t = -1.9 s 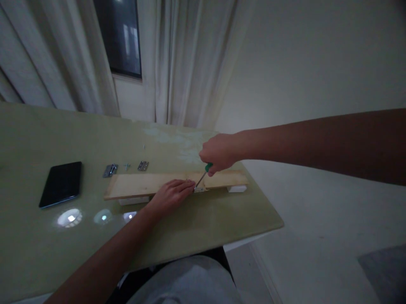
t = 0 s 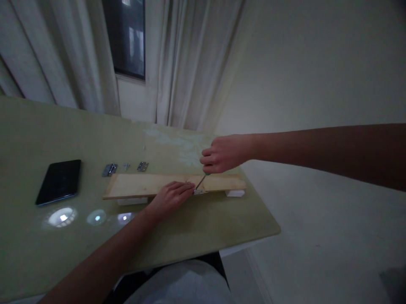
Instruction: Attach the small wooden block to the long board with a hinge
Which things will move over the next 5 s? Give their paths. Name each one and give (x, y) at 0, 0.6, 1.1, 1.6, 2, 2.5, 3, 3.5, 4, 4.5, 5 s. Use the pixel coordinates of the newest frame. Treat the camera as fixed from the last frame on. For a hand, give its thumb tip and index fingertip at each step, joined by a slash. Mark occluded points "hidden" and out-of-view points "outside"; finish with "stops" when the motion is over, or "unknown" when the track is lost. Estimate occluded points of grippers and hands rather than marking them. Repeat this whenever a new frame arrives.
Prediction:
right hand: (211, 170)/(208, 171) (207, 178)/(218, 173) (207, 180)/(220, 177) (205, 178)/(219, 176) (208, 174)/(215, 171) (207, 174)/(214, 169) (207, 175)/(214, 171) (207, 172)/(212, 169) (210, 172)/(213, 168) (205, 174)/(210, 168) (206, 179)/(213, 173)

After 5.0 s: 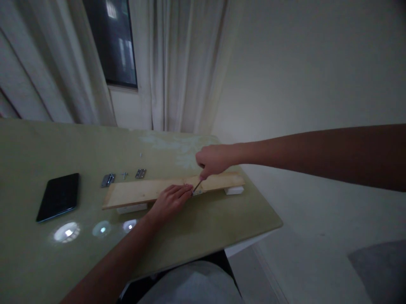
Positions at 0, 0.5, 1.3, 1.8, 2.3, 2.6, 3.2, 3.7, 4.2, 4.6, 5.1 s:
green-handled screwdriver: (200, 180) (202, 176) (200, 167) (201, 170) (203, 160) (201, 161) (203, 162) (206, 167) (207, 171) (202, 166) (205, 166)
right hand: (203, 179)/(209, 173) (198, 167)/(202, 165) (204, 173)/(198, 166) (195, 164)/(197, 158) (207, 158)/(195, 147) (204, 164)/(192, 150) (207, 162)/(195, 150) (202, 166)/(199, 156) (206, 165)/(200, 160) (200, 170)/(192, 155) (201, 169)/(196, 157)

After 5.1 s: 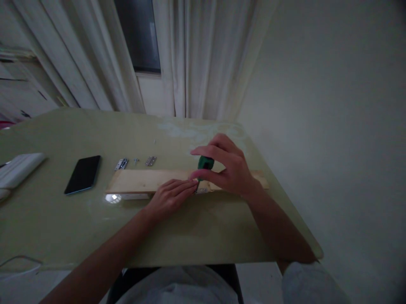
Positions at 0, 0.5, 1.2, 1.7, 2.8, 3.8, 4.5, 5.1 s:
green-handled screwdriver: (204, 166) (207, 169) (204, 170) (205, 170) (213, 166) (217, 165) (239, 155) (241, 213)
small wooden block: hidden hidden hidden hidden hidden (199, 182) (197, 180) (185, 191)
left hand: (189, 194)/(199, 188) (189, 194)/(199, 188) (189, 193)/(199, 188) (189, 194)/(198, 188) (187, 194)/(200, 187) (188, 194)/(201, 187) (186, 194)/(199, 186) (183, 215)/(199, 202)
right hand: (198, 170)/(193, 153) (197, 165)/(194, 151) (199, 172)/(182, 153) (201, 174)/(197, 160) (216, 170)/(207, 152) (216, 162)/(211, 152) (250, 136)/(239, 124) (210, 199)/(214, 208)

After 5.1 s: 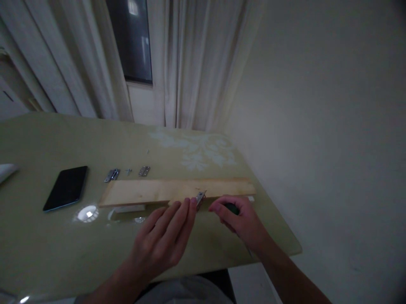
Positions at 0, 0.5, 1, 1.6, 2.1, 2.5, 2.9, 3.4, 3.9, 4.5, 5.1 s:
green-handled screwdriver: (236, 215) (227, 224) (212, 208) (194, 189) (193, 186) (194, 186) (176, 171) (181, 175) (187, 180) (193, 185) (197, 180)
small wooden block: (187, 198) (184, 202) (192, 229) (187, 217) stops
small metal hinge: (200, 199) (201, 199) (196, 219) (186, 201) stops
small silver screw: hidden hidden hidden (128, 172) (128, 172) (128, 172) (128, 172) (144, 179) (161, 187) (181, 195) (182, 191)
left hand: (185, 222)/(200, 207) (193, 226)/(201, 211) (188, 226)/(188, 221) (181, 209)/(178, 204) (181, 208)/(181, 200) (181, 206)/(180, 199) (182, 207)/(182, 199) (182, 208)/(182, 204) (182, 208)/(180, 201) stops
right hand: (209, 204)/(211, 213) (201, 202)/(206, 209) (199, 215)/(197, 218) (186, 198)/(189, 197) (186, 196)/(190, 195) (187, 195)/(190, 195) (174, 184)/(177, 182) unknown

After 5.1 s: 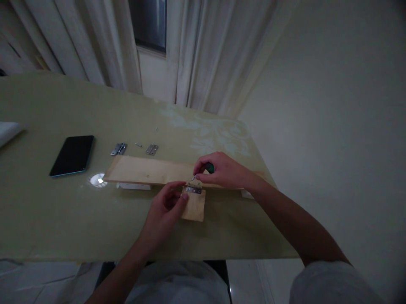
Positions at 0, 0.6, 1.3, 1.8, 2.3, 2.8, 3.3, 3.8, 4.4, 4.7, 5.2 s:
green-handled screwdriver: (210, 168) (205, 172) (199, 174) (201, 170) (219, 161) (207, 163) (209, 165) (206, 155) (202, 161) (203, 160) (199, 162)
left hand: (188, 194)/(186, 185) (188, 195)/(186, 187) (187, 196)/(186, 188) (189, 184)/(190, 183) (190, 182)/(189, 184) (189, 183)/(188, 184) (189, 183)/(187, 185) (187, 182)/(185, 184) stops
right hand: (198, 177)/(194, 177) (195, 182)/(192, 183) (192, 183)/(190, 183) (193, 180)/(192, 175) (244, 103)/(233, 141) (222, 110)/(215, 142) (209, 129)/(203, 154) (197, 156)/(189, 135) (189, 159)/(181, 141) (190, 154)/(187, 140) (197, 155)/(185, 143)

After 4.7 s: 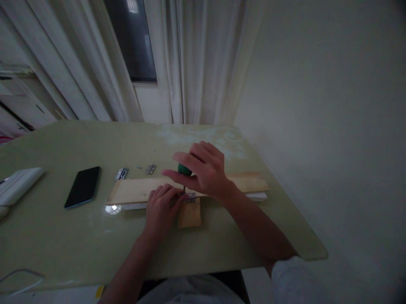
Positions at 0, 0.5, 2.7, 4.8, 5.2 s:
green-handled screwdriver: (185, 171) (179, 173) (182, 186) (187, 175) (186, 175)
right hand: (170, 168)/(168, 156) (176, 168)/(165, 159) (163, 152)/(180, 157) (192, 178)/(183, 168) (192, 178)/(183, 169)

